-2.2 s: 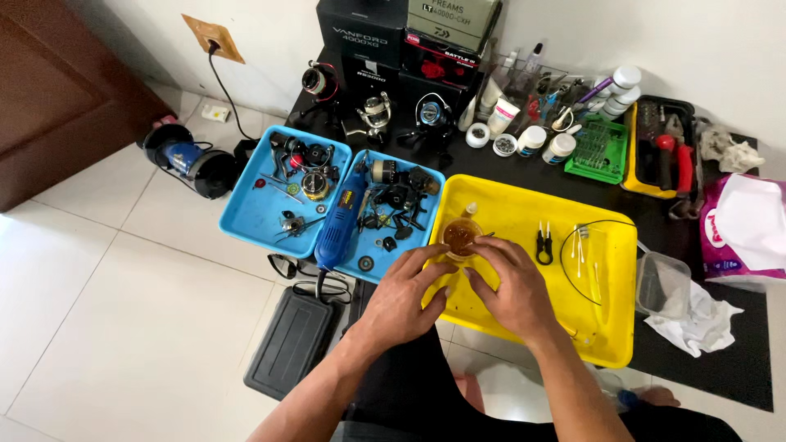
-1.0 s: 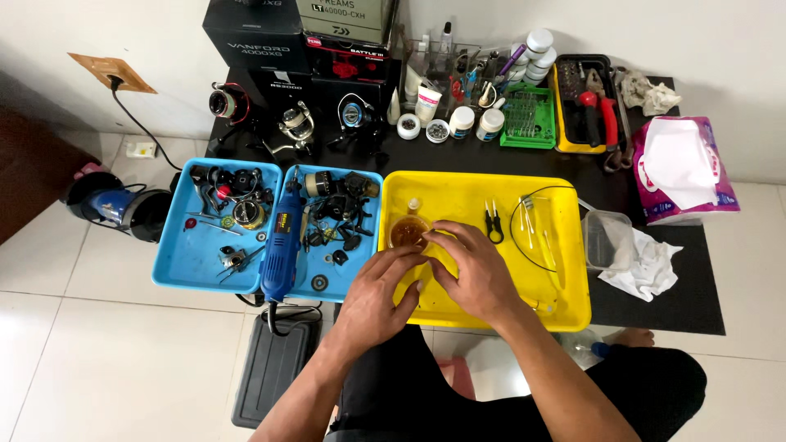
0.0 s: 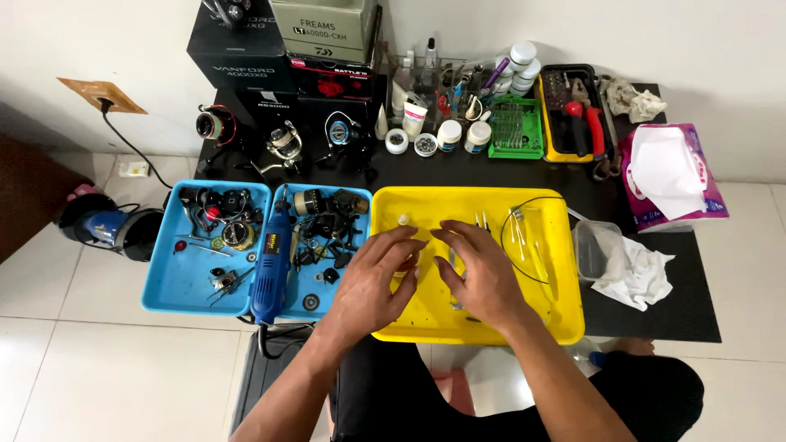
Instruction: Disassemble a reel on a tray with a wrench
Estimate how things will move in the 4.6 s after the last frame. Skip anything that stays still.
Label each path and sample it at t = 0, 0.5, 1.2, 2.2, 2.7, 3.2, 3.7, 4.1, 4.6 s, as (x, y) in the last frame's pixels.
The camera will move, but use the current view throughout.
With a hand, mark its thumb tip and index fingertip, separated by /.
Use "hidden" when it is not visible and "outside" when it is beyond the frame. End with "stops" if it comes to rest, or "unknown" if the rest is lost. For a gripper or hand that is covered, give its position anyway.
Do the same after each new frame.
silver and black spinning reel: hidden outside outside (413, 70) (504, 279) (517, 268) (504, 268) (495, 269) (507, 283)
cup of brown grease with a stick: (401, 252) (401, 252) (401, 252) (401, 252) (401, 252) (401, 252) (406, 252) (404, 252) (576, 167)
left hand: (417, 269)/(424, 248) (407, 225)/(413, 198) (344, 58)/(333, 34) (410, 145)/(407, 137) (484, 331)/(489, 322) (420, 282)/(399, 254) (416, 286)/(397, 220) (412, 281)/(394, 217) (576, 200)/(583, 125)
right hand: (438, 258)/(433, 234) (433, 237)/(432, 211) (422, 205)/(421, 175) (468, 211)/(477, 171) (480, 286)/(494, 259) (491, 283)/(503, 267) (484, 282)/(498, 275) (473, 285)/(487, 274) (489, 298)/(493, 286)

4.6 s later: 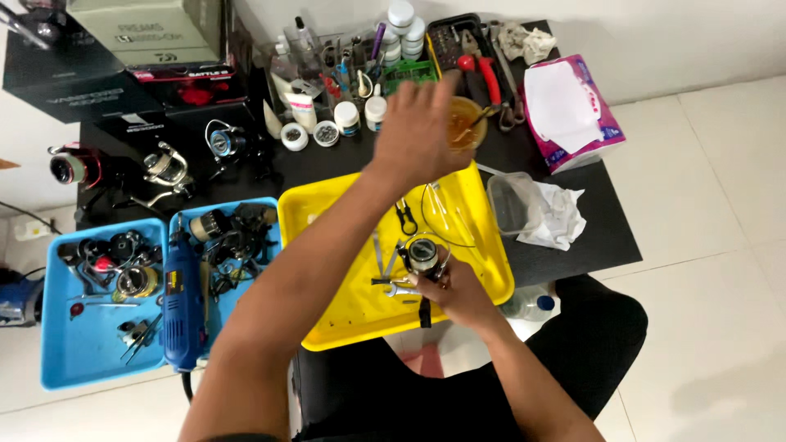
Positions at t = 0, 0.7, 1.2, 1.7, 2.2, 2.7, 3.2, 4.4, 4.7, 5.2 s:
silver and black spinning reel: (424, 259) (431, 249) (412, 234) (411, 245) (414, 244) (435, 239) (431, 242) (364, 240) (385, 236) (399, 214)
reel crank handle with black knob: (388, 281) (380, 266) (374, 256) (374, 268) (373, 262) (390, 254) (388, 255) (349, 260) (363, 265) (368, 270)
cup of brown grease with a stick: (462, 124) (522, 144) (512, 141) stops
small oil bottle: (312, 220) (312, 220) (314, 218) (316, 216) (432, 128) (459, 133) (481, 136) stops
left hand: (471, 158)/(456, 79) (520, 165)/(524, 115) (416, 140)/(407, 123) (318, 229)/(318, 211) (433, 136)/(433, 125) (472, 132)/(479, 128) (477, 144)/(478, 123) (351, 265)/(355, 259) (358, 274)/(363, 268) (355, 279)/(353, 264)
right hand: (412, 277)/(416, 264) (418, 272)/(424, 254) (398, 254)/(408, 241) (395, 263)/(409, 248) (398, 263)/(406, 242) (416, 257)/(416, 238) (414, 257)/(418, 242) (353, 252)/(357, 230) (381, 234)/(381, 231) (394, 221)/(392, 220)

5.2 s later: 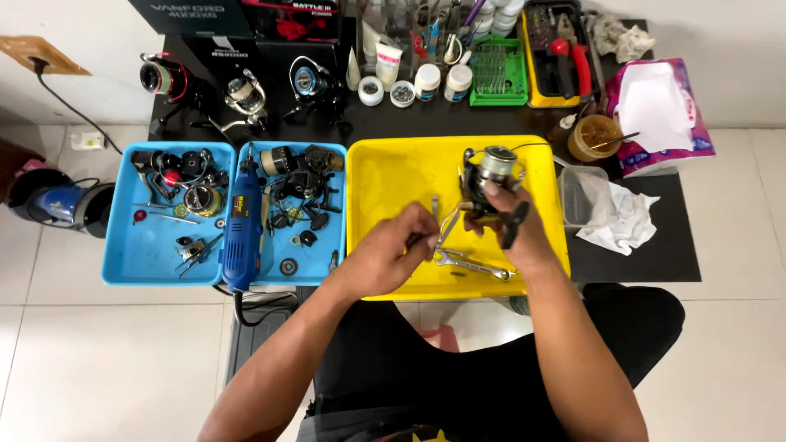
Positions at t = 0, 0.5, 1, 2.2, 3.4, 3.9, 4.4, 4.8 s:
silver and black spinning reel: (491, 180) (481, 187) (494, 179) (429, 201) (384, 208) (387, 204) (385, 197) (382, 205)
reel crank handle with black knob: (445, 231) (425, 211) (430, 175) hidden (414, 239) stops
left hand: (428, 238)/(430, 223) (409, 211)/(415, 199) (407, 174)/(415, 157) (434, 208)/(432, 191) (383, 204)/(387, 196) (386, 204)/(389, 193) (391, 195)/(390, 184) (390, 194)/(385, 189)
right hand: (479, 188)/(472, 189) (470, 194)/(459, 191) (488, 187)/(471, 179) (429, 210)/(430, 183) (635, 281)/(569, 305) (579, 240)/(529, 254) (447, 202)/(441, 192) (443, 223)/(435, 210)

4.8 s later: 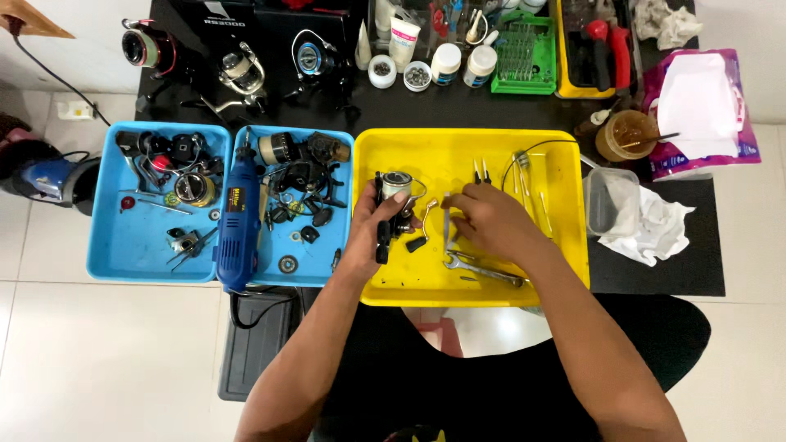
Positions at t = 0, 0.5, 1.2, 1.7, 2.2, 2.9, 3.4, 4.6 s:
silver and black spinning reel: (394, 200) (393, 200) (392, 200) (355, 183) (396, 205) (401, 194) (401, 192) (390, 168)
silver tweezers: (446, 226) (446, 230) (445, 224) (458, 203) (473, 178) (469, 192) (454, 146) (443, 138)
left hand: (404, 190)/(398, 183) (402, 190)/(396, 184) (402, 193)/(397, 184) (352, 180)/(364, 168) (390, 199)/(397, 183) (414, 194)/(405, 176) (410, 192)/(403, 172) (406, 167)/(396, 152)
right hand: (458, 219)/(450, 206) (454, 212)/(449, 208) (462, 202)/(467, 215) (531, 204)/(533, 200) (490, 171)/(496, 154) (500, 208)/(496, 207) (472, 177)/(470, 174) (455, 148)/(457, 145)

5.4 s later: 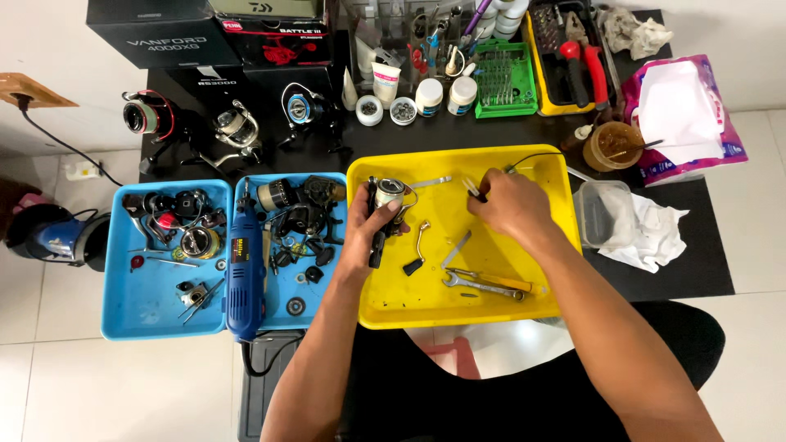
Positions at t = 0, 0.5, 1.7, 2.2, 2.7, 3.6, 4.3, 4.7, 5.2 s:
silver and black spinning reel: (387, 205) (391, 205) (392, 204) (393, 205) (369, 202) (359, 201) (371, 202) stops
small black ring pliers: (475, 192) (462, 174) (478, 181) stops
flat metal strip: (456, 249) (456, 249) (450, 246) (452, 245) (454, 212) (403, 181) hidden hidden hidden
silver wrench and yellow-handled tool: (486, 285) (486, 285) (486, 285) (486, 285) (486, 285) (486, 285) (471, 276) (469, 271) (445, 196)
left hand: (397, 200)/(392, 183) (399, 204)/(393, 186) (401, 204)/(394, 185) (402, 204)/(395, 185) (373, 199)/(376, 180) (356, 202)/(362, 177) (371, 202)/(375, 181) stops
right hand: (467, 199)/(489, 191) (472, 183)/(467, 167) (477, 242)/(467, 231) (475, 244)/(468, 235) (473, 211)/(466, 204) (414, 177)/(409, 164) (484, 291)/(488, 265) (485, 282)/(481, 259) (456, 203)/(460, 198)

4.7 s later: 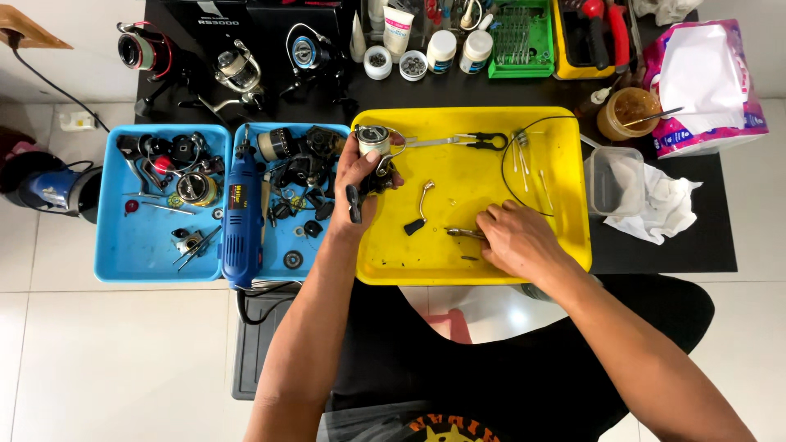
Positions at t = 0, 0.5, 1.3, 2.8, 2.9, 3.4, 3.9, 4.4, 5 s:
silver and black spinning reel: (373, 155) (372, 155) (414, 170) (394, 159) (394, 160) (390, 156) (381, 155) (373, 156) (393, 160)
reel crank handle with black knob: (421, 210) (421, 210) (421, 210) (421, 210) (421, 210) (421, 210) (421, 210) (421, 214) (469, 180)
silver wrench and yellow-handled tool: (469, 235) (450, 155) (441, 148) stops
pointed steel tweezers: hidden (514, 257) hidden (498, 255) (501, 258) (496, 243) (462, 195) (428, 146) (428, 146)
left hand: (374, 154)/(379, 133) (373, 154)/(377, 134) (421, 181)/(417, 154) (403, 162)/(399, 139) (403, 162)/(399, 139) (398, 158)/(394, 137) (385, 158)/(384, 139) (382, 155)/(383, 139) (401, 162)/(398, 141)
right hand: (485, 247)/(482, 225) (460, 165)/(465, 161) (483, 246)/(480, 233) (518, 255)/(522, 251) (520, 257)/(521, 250) (516, 245)/(516, 242) (416, 144)/(420, 143) (438, 196)/(422, 186) (479, 168)/(478, 162)

